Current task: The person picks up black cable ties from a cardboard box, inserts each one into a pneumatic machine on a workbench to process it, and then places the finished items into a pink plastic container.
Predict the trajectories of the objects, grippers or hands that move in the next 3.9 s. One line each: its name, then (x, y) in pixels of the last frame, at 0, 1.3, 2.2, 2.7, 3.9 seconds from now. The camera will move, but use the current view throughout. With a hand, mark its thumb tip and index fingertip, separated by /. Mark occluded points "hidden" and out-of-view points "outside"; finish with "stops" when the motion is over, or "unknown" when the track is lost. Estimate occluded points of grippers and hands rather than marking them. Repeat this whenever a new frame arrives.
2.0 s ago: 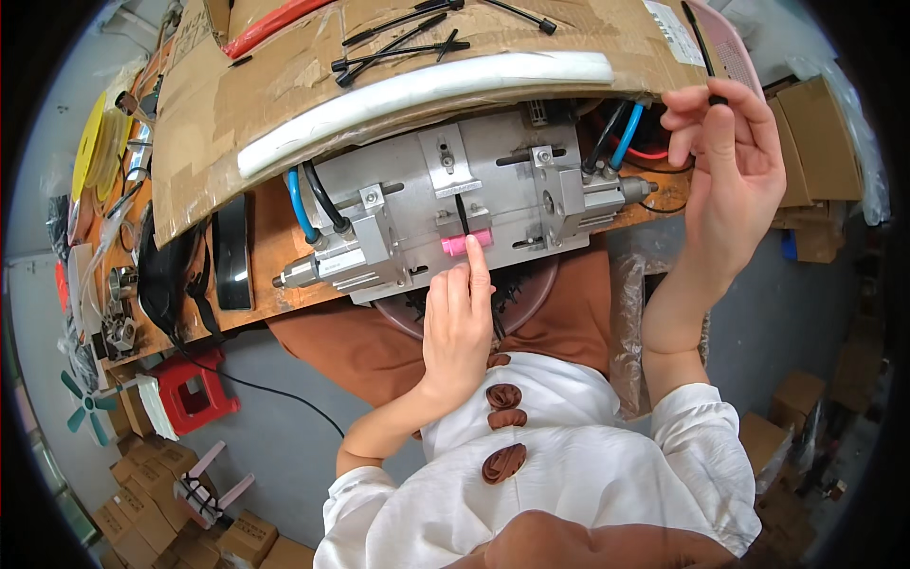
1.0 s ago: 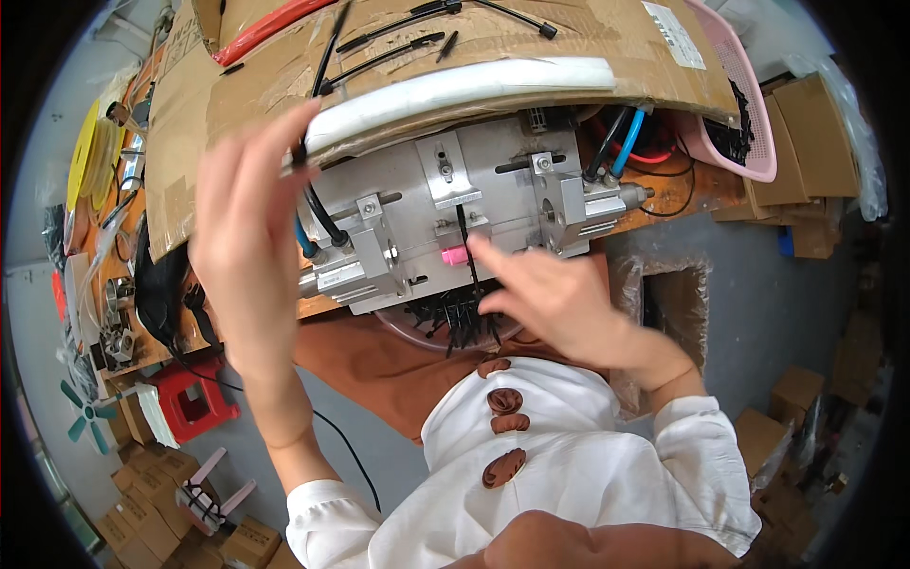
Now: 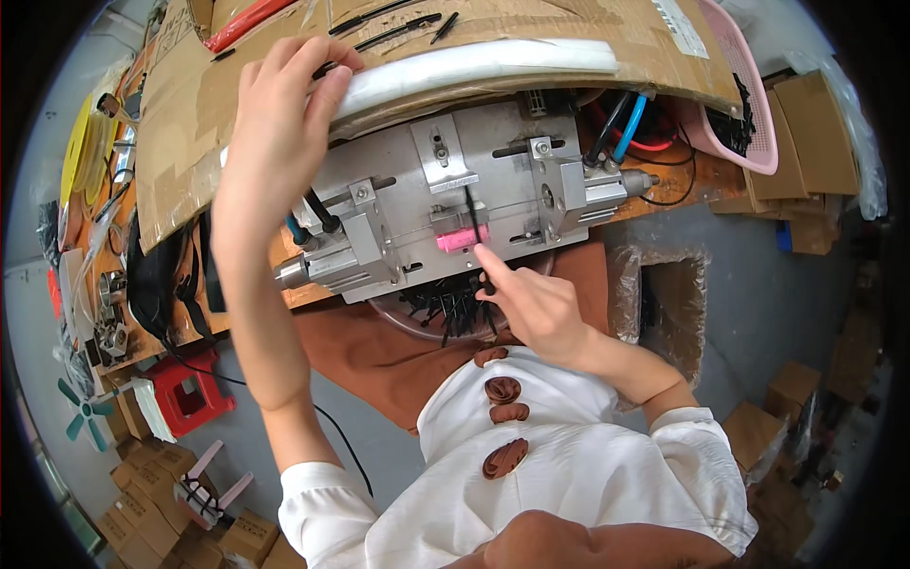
black cable tie: (378, 40) (460, 227) hidden hidden hidden
black cable tie: (375, 13) (636, 34) (460, 252) hidden hidden
short black plastic piece: (445, 27) (445, 27) (445, 27) outside hidden
left hand: (335, 78)/(342, 60) (472, 292)/(469, 232) (424, 320)/(397, 263) (313, 319)/(266, 286) (301, 201)/(285, 136)
right hand: (492, 291)/(483, 249) (623, 45)/(614, 16) (506, 209)/(471, 170) outside outside

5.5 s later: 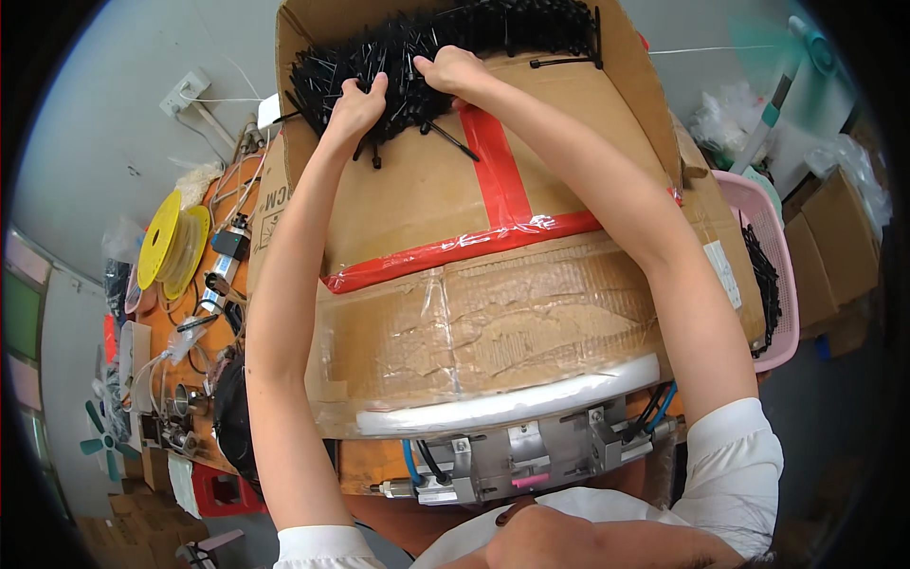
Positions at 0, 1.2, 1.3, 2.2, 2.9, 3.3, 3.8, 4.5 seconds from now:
bunch of black cable ties: (402, 91) (476, 200) (493, 219) (506, 238) (492, 326) stops
left hand: (384, 72)/(351, 82) (475, 212)/(432, 202) (487, 226)/(439, 205) (488, 265)/(491, 235) (497, 505)/(517, 493) (535, 505)/(534, 496) (531, 474)/(533, 469) (540, 507)/(563, 489)
right hand: (412, 61)/(440, 76) (503, 192)/(514, 184) (518, 201)/(526, 184) (614, 316)/(606, 296) (627, 317)/(631, 288) (499, 289)/(487, 274) (548, 289)/(526, 283) (590, 283)/(573, 261)

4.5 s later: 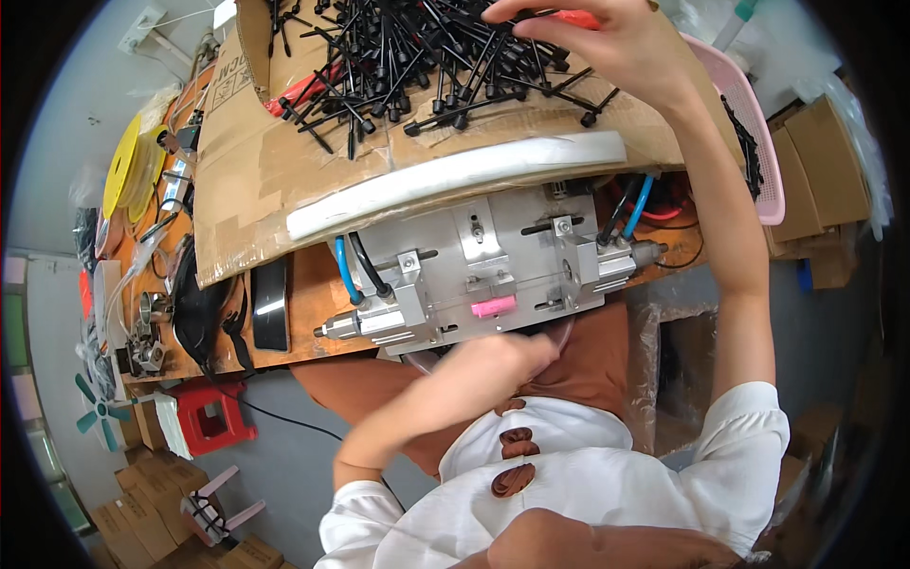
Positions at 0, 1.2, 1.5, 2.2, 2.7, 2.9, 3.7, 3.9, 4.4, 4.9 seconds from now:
black cable tie: hidden (468, 288) (487, 289) hidden hidden hidden hidden hidden hidden hidden
black cable tie: hidden (689, 78) (700, 111) (496, 301) (491, 299) (497, 303) hidden hidden hidden hidden
black cable tie: (464, 111) (464, 111) (464, 111) (464, 111) (464, 111) (464, 111) (435, 280) (489, 289) (493, 290) hidden
black cable tie: hidden hidden hidden hidden hidden hidden hidden hidden (572, 293) (492, 295)
left hand: (513, 361)/(537, 338) (483, 350)/(470, 296) (503, 348)/(494, 299) (472, 366)/(455, 315) (462, 358)/(450, 303) (441, 282)/(448, 226) (449, 350)/(436, 295) (505, 348)/(499, 303) (505, 342)/(503, 292) (463, 119)/(461, 98)
right hand: (523, 39)/(499, 15) (728, 104)/(702, 79) (748, 161)/(715, 122) (506, 357)/(503, 308) (503, 353)/(493, 304) (524, 318)/(502, 272) outside (720, 2)/outside (564, 329)/(571, 286) (501, 348)/(496, 302)

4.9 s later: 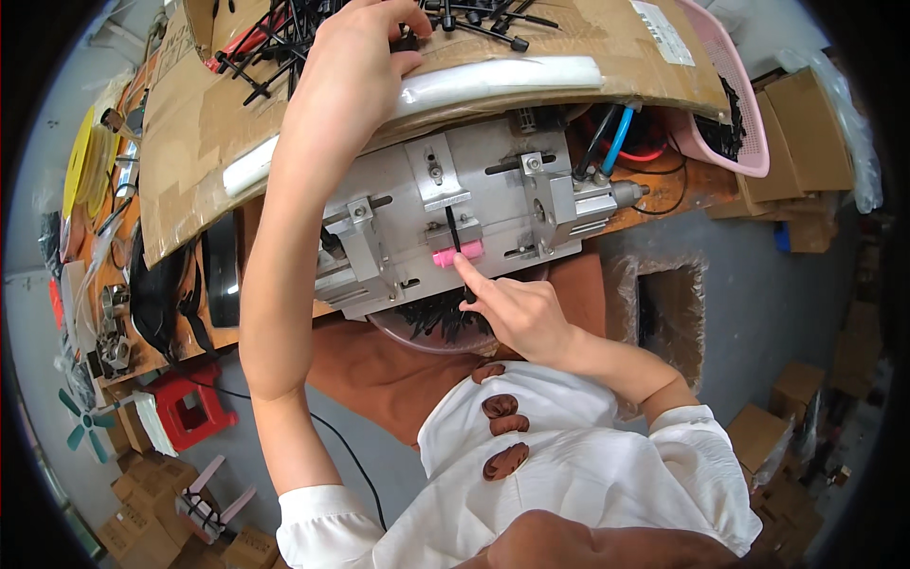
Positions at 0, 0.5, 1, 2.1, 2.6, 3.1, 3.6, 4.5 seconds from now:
black cable tie: (407, 34) (358, 133) (445, 244) hidden hidden hidden hidden hidden
black cable tie: hidden (378, 52) (378, 52) (334, 126) (312, 260) (441, 275) hidden hidden
black cable tie: hidden hidden hidden hidden hidden (652, 31) (578, 237) (738, 72)
left hand: (416, 56)/(415, 36) (370, 232)/(373, 161) (454, 312)/(451, 252) (339, 128)/(341, 104) (313, 265)/(300, 247) (448, 316)/(454, 282) (550, 309)/(558, 266) (369, 238)/(370, 151)
right hand: (471, 306)/(461, 254) (459, 12)/(455, 1) unknown

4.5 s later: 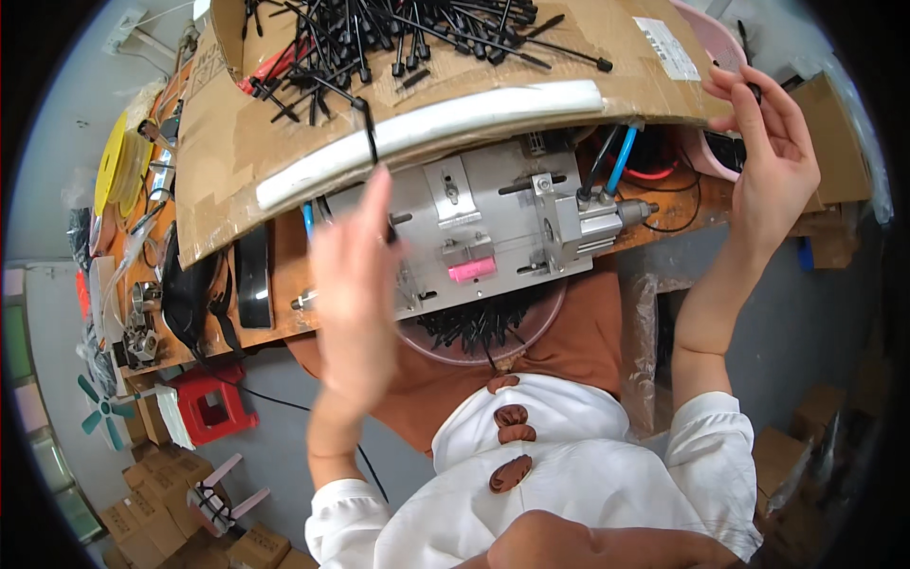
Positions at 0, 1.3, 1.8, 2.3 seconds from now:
black cable tie: (734, 78) (468, 263) hidden hidden
black cable tie: hidden (340, 95) (471, 259) (469, 256)
left hand: (385, 252)/(382, 173) (361, 156)/(348, 145) (488, 320)/(478, 268) (489, 318)/(475, 262)
right hand: (739, 85)/(735, 65) (480, 324)/(467, 271) (455, 7)/(460, 8) (499, 8)/(499, 3)

